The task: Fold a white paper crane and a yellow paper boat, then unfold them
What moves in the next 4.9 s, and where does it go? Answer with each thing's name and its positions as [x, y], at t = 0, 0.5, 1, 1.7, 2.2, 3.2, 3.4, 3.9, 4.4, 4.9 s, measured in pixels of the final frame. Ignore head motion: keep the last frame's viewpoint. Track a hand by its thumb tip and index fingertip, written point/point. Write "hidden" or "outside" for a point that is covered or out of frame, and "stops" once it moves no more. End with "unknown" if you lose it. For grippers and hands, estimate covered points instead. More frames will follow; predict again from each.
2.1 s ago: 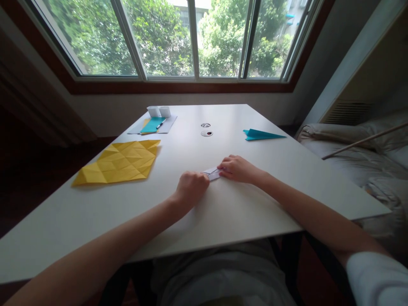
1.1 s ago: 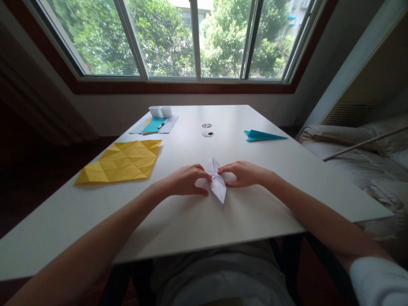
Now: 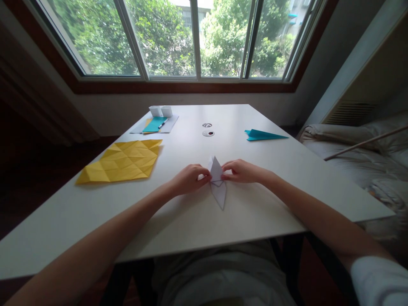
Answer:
left hand: [210, 178]/[210, 181] [211, 177]/[211, 177] [213, 180]/[214, 181] [212, 177]/[211, 173] [212, 174]/[208, 168] [201, 174]/[212, 177] [199, 175]/[212, 182] [208, 186]/[213, 185] [205, 180]/[208, 181] [207, 179]/[210, 180]
right hand: [223, 179]/[219, 177] [223, 179]/[219, 177] [222, 180]/[219, 175] [220, 174]/[219, 168] [219, 174]/[218, 164] [224, 180]/[218, 180] [222, 182]/[218, 182] [222, 181]/[220, 182] [224, 178]/[222, 180] [228, 180]/[221, 179]

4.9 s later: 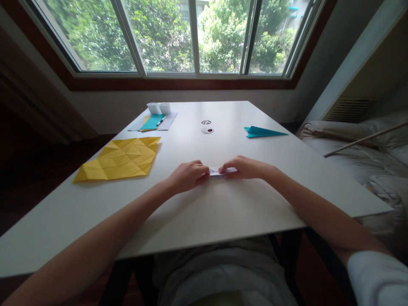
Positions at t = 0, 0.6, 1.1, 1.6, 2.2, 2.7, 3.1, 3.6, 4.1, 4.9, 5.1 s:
right hand: [227, 177]/[220, 176] [224, 171]/[218, 173] [225, 169]/[218, 173] [222, 167]/[214, 168] [222, 171]/[217, 175] [227, 181]/[220, 175] [225, 173]/[222, 175] [223, 168]/[216, 164] [223, 173]/[220, 175] [225, 181]/[222, 176] [224, 178]/[222, 176]

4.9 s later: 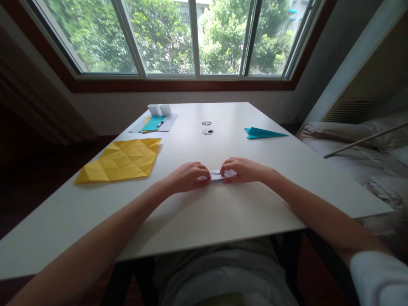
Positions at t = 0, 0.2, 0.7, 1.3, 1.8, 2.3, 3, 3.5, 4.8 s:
left hand: [207, 181]/[210, 183] [207, 180]/[210, 182] [206, 175]/[208, 179] [212, 176]/[207, 179] [210, 173]/[209, 176] [211, 178]/[211, 174] [211, 179]/[212, 172] [212, 180]/[215, 177] [211, 176]/[213, 176]
right hand: [225, 182]/[223, 177] [225, 180]/[222, 178] [224, 180]/[221, 174] [222, 177]/[221, 177] [222, 172]/[222, 175] [221, 173]/[219, 174] [217, 170]/[219, 173] [220, 171]/[218, 170] [222, 176]/[216, 176]

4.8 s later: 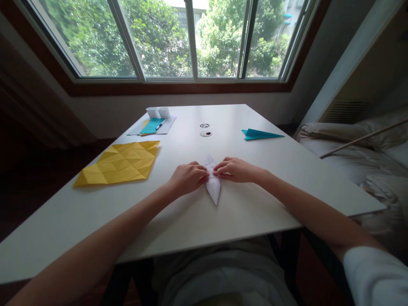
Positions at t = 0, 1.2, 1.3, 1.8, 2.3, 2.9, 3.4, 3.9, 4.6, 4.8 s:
left hand: [208, 177]/[210, 177] [199, 179]/[207, 178] [200, 180]/[207, 179] [203, 175]/[206, 176] [205, 174]/[205, 161] [203, 179]/[212, 180] [203, 180]/[211, 181] [204, 182]/[209, 183] [209, 175]/[207, 169] [210, 172]/[206, 161]
right hand: [219, 177]/[213, 177] [221, 185]/[214, 175] [221, 185]/[214, 175] [218, 175]/[214, 176] [217, 171]/[215, 170] [215, 172]/[212, 168] [213, 176]/[212, 170] [213, 176]/[211, 167] [214, 174]/[216, 164] [213, 171]/[215, 162]

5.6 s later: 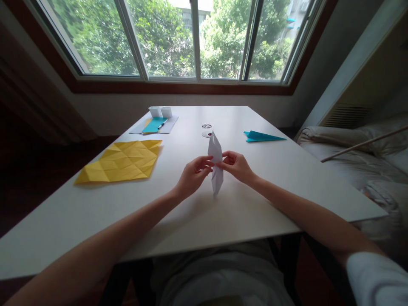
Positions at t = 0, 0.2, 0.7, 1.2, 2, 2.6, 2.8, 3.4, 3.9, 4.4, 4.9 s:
white folded paper crane: [216, 164] [214, 162] [213, 170] [214, 183] [214, 170] stops
left hand: [212, 167]/[213, 158] [214, 165]/[213, 157] [212, 168]/[205, 155] [206, 182]/[214, 179] [209, 177]/[210, 178] [210, 175]/[207, 177] [209, 175]/[208, 168] [211, 176]/[215, 175] [212, 177]/[213, 175] [211, 177]/[213, 174] [208, 177]/[211, 171]
right hand: [217, 164]/[218, 159] [217, 164]/[212, 159] [225, 170]/[213, 167] [228, 177]/[214, 177] [218, 176]/[217, 178] [219, 174]/[219, 177] [219, 175]/[221, 177] [219, 175]/[216, 175] [216, 176]/[217, 174] [216, 177]/[215, 170] [218, 177]/[217, 164]

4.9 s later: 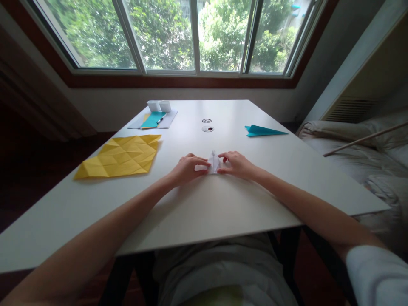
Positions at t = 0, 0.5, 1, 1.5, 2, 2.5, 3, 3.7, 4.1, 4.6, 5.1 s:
white folded paper crane: [214, 164] [214, 163] [211, 159] [213, 154] [211, 152] stops
left hand: [207, 171]/[210, 165] [211, 169]/[208, 165] [209, 161]/[205, 160] [209, 158]/[202, 151] [209, 159]/[208, 156] [212, 160]/[211, 158] [209, 158]/[209, 157] [209, 157]/[203, 153] [209, 158]/[207, 156] [211, 161]/[209, 159] [209, 160]/[210, 159]
right hand: [218, 172]/[217, 158] [217, 171]/[218, 158] [216, 166]/[214, 151] [216, 161]/[214, 152] [216, 160]/[213, 153] [215, 163]/[211, 153] [215, 162]/[212, 156] [216, 163]/[214, 160] [216, 159]/[212, 157] [216, 160]/[217, 150] [216, 160]/[216, 151]

